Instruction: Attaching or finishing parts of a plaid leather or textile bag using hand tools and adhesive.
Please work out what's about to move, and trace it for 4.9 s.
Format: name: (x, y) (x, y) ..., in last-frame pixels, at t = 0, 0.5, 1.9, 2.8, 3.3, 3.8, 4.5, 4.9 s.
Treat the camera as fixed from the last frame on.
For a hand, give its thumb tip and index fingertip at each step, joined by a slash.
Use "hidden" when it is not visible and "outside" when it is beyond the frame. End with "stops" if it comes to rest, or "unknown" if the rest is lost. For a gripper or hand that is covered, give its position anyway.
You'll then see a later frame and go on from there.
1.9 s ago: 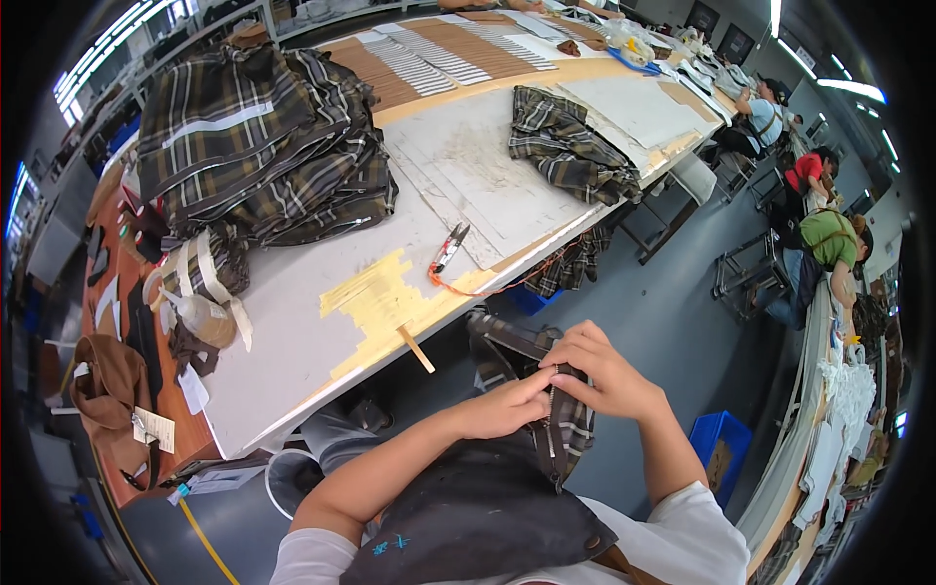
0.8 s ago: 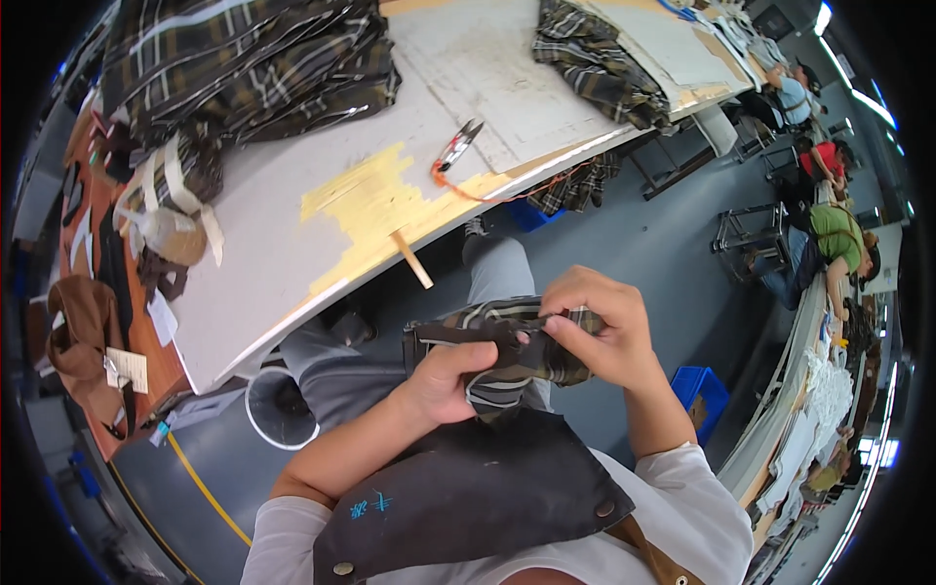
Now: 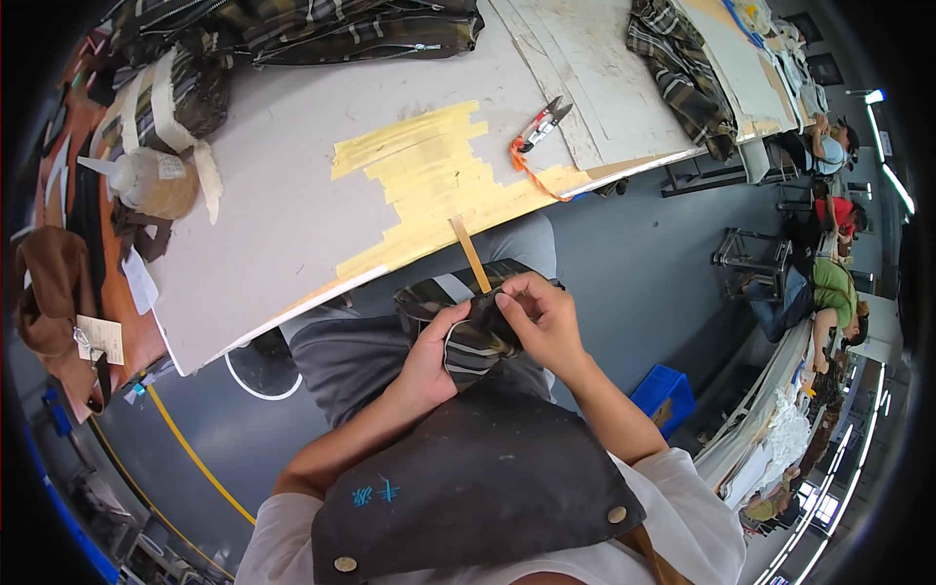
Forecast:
plaid fabric bag piece with zipper: (471, 322) (466, 320) (478, 300) (478, 316) (470, 310) (472, 311) (472, 315) (480, 311)
left hand: (465, 302)/(489, 305) (452, 277)/(481, 283) (463, 246)/(471, 249) (462, 274)/(455, 269) (461, 286)/(458, 280) (466, 285)/(463, 284) stops
right hand: (502, 299)/(505, 297) (496, 280)/(501, 278) (500, 256)/(498, 250) (483, 277)/(482, 267) (479, 277)/(472, 268) (483, 276)/(478, 273) (478, 285)/(479, 282) (478, 284)/(479, 281)

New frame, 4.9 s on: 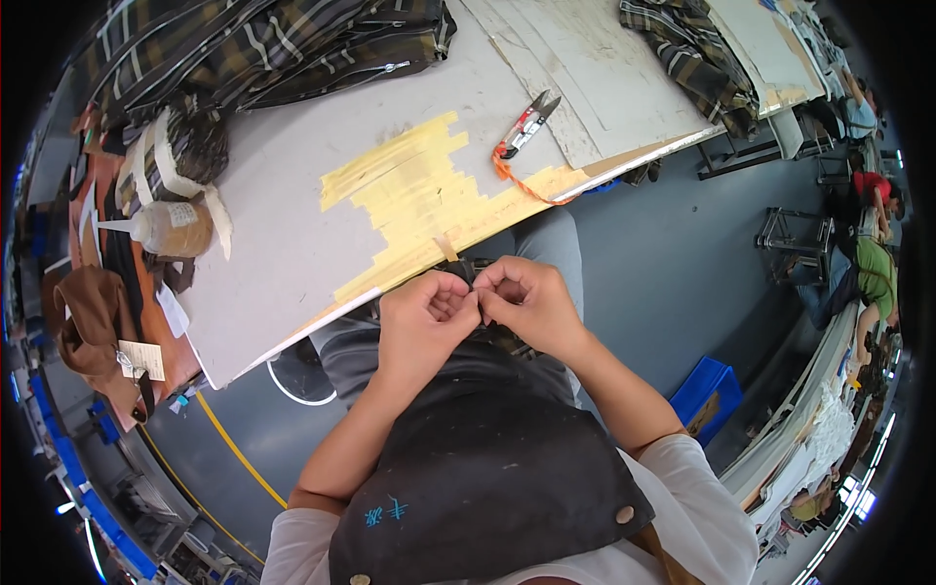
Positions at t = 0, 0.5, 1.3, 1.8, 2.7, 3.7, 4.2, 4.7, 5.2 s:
plaid fabric bag piece with zipper: (483, 325) (486, 321) (486, 318) (483, 315) (481, 310) (488, 314) (489, 311) (488, 306) (484, 342)
left hand: (469, 293)/(466, 292) (468, 293)/(464, 292) (464, 278)/(462, 278) (463, 271)/(461, 271) (465, 269)/(468, 245) (476, 266)/(477, 244) (473, 264)/(470, 238) (468, 261)/(469, 238) (468, 368)/(431, 369)
right hand: (480, 297)/(482, 294) (484, 280)/(486, 276) (477, 274)/(482, 268) (477, 260)/(479, 256) (482, 283)/(485, 267) (488, 284)/(488, 269) (488, 260)/(486, 258) (482, 246)/(477, 255) (510, 372)/(518, 364)

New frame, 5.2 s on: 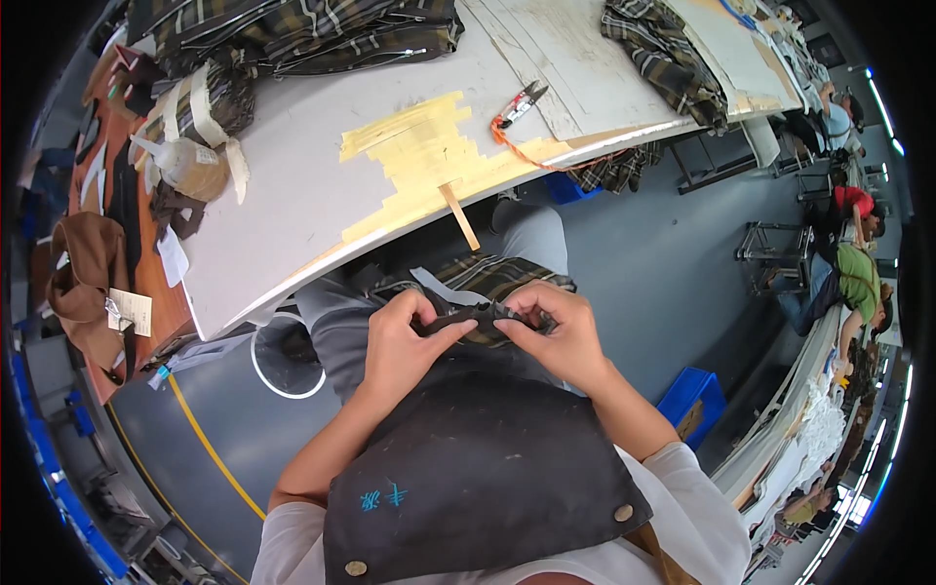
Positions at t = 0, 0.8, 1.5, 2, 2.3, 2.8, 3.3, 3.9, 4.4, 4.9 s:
plaid fabric bag piece with zipper: (480, 295) (471, 332) (470, 337) (477, 316) (469, 309) (457, 324) (465, 321) (472, 315) (454, 339) (460, 357)
red thread snips with orange cord: (519, 105) (519, 105) (519, 105) (519, 105) (510, 101) (474, 299) (477, 307) (553, 105) stops
left hand: (462, 325)/(426, 325) (438, 368)/(464, 338) (406, 344)/(455, 315) (383, 330)/(434, 277) (383, 307)/(417, 271) (396, 302)/(408, 303) (414, 309)/(468, 295) (374, 332)/(438, 275) (383, 352)/(443, 304) (421, 348)/(474, 310)
right hand: (505, 322)/(512, 314) (525, 342)/(516, 329) (449, 346)/(442, 326) (517, 131)/(534, 131) (504, 104)/(528, 88) (488, 276)/(485, 320) (488, 287)/(493, 333) (528, 118)/(529, 101) (455, 351)/(432, 318) (445, 360)/(460, 334)

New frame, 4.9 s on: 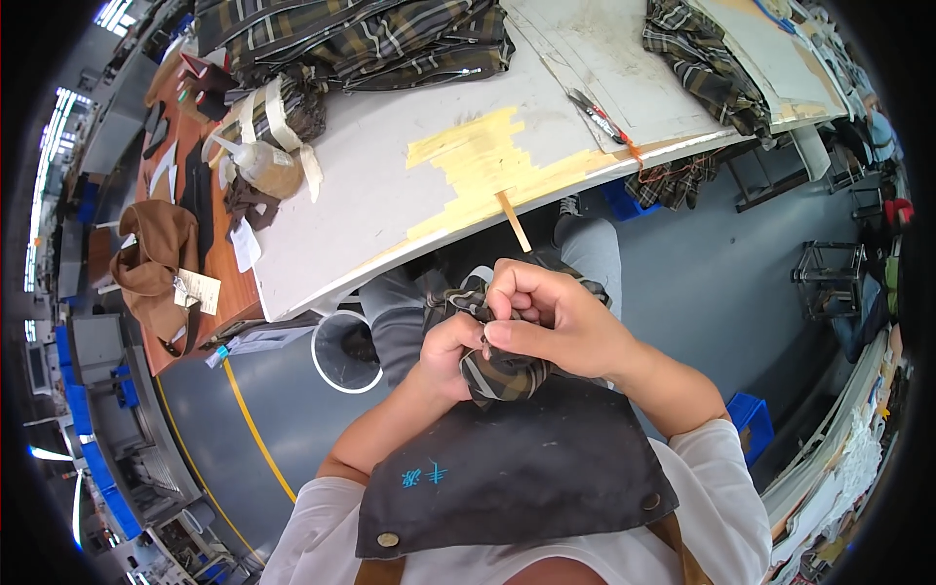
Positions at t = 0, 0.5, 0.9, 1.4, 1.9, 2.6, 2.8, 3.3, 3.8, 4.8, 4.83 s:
plaid fabric bag piece with zipper: (505, 344) (516, 351) (483, 319) outside outside outside outside outside stops
plaid fabric bag piece with zipper: (708, 66) (708, 66) (708, 66) (708, 66) (708, 66) (695, 56) (688, 62) outside (581, 269) (574, 168) (583, 159)
left hand: (471, 334)/(521, 302) (464, 325)/(509, 289) (481, 386)/(476, 278) (166, 13)/outside outside outside outside outside (573, 217)/(556, 191) (633, 265)/(649, 236) (640, 265)/(660, 239)
right hand: (489, 342)/(505, 320) (527, 358)/(500, 283) (515, 317)/(527, 277) unknown

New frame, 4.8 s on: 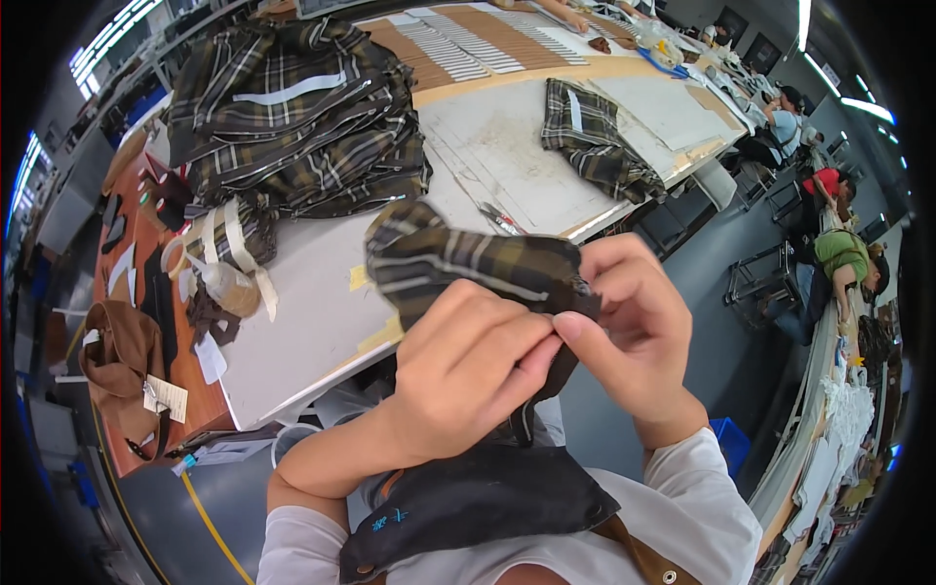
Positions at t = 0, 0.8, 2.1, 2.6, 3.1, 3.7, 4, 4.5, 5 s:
plaid fabric bag piece with zipper: (486, 281) (599, 404) (468, 391) (467, 385) (468, 386) stops
left hand: (541, 344)/(546, 324) (568, 374)/(592, 362) (472, 411)/(482, 389) (467, 397)/(475, 384) (462, 400)/(472, 376) (474, 407)/(487, 396) (471, 381)/(485, 379) (459, 366)/(477, 364) (457, 358)/(477, 357)
right hand: (567, 318)/(588, 304) (627, 389)/(645, 365) (501, 398)/(498, 382) (489, 386)/(490, 373) (490, 392)/(489, 374) (493, 400)/(495, 388) (492, 382)/(495, 373) (482, 365)/(487, 361) (482, 358)/(487, 357)

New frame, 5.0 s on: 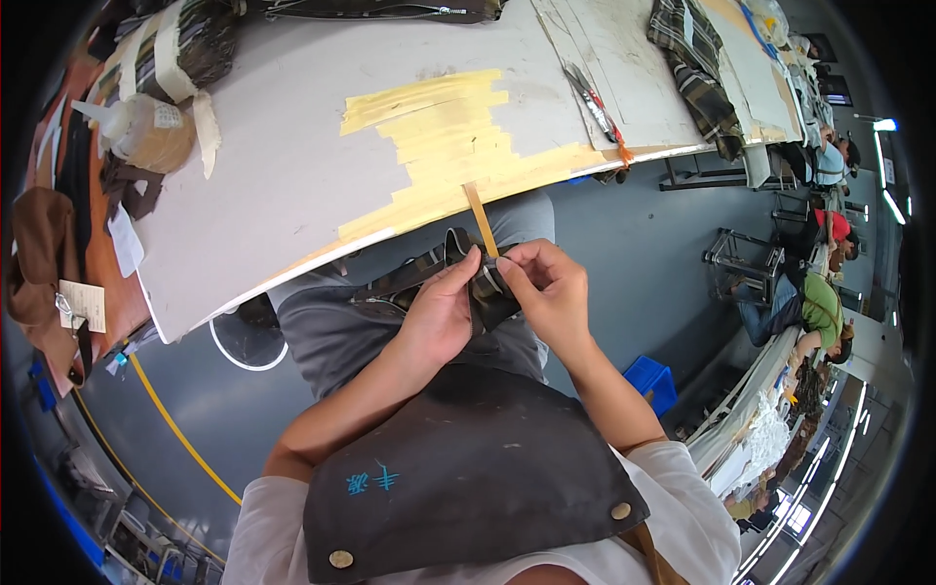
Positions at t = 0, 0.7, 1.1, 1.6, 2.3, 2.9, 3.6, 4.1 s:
plaid fabric bag piece with zipper: (475, 288) (485, 278) (485, 297) (491, 305) stops
left hand: (471, 252)/(494, 256) (467, 224)/(487, 226) (470, 216)/(468, 228) (476, 253)/(468, 242) (469, 245)/(473, 249) (472, 244)/(472, 244) (473, 236)/(468, 233) (471, 231)/(466, 233)
right hand: (505, 263)/(510, 263) (518, 274)/(525, 265) (504, 262)/(508, 259) (493, 240)/(493, 229) (491, 249)/(489, 232) (498, 246)/(501, 232) (488, 233)/(495, 225) (485, 219)/(491, 220)

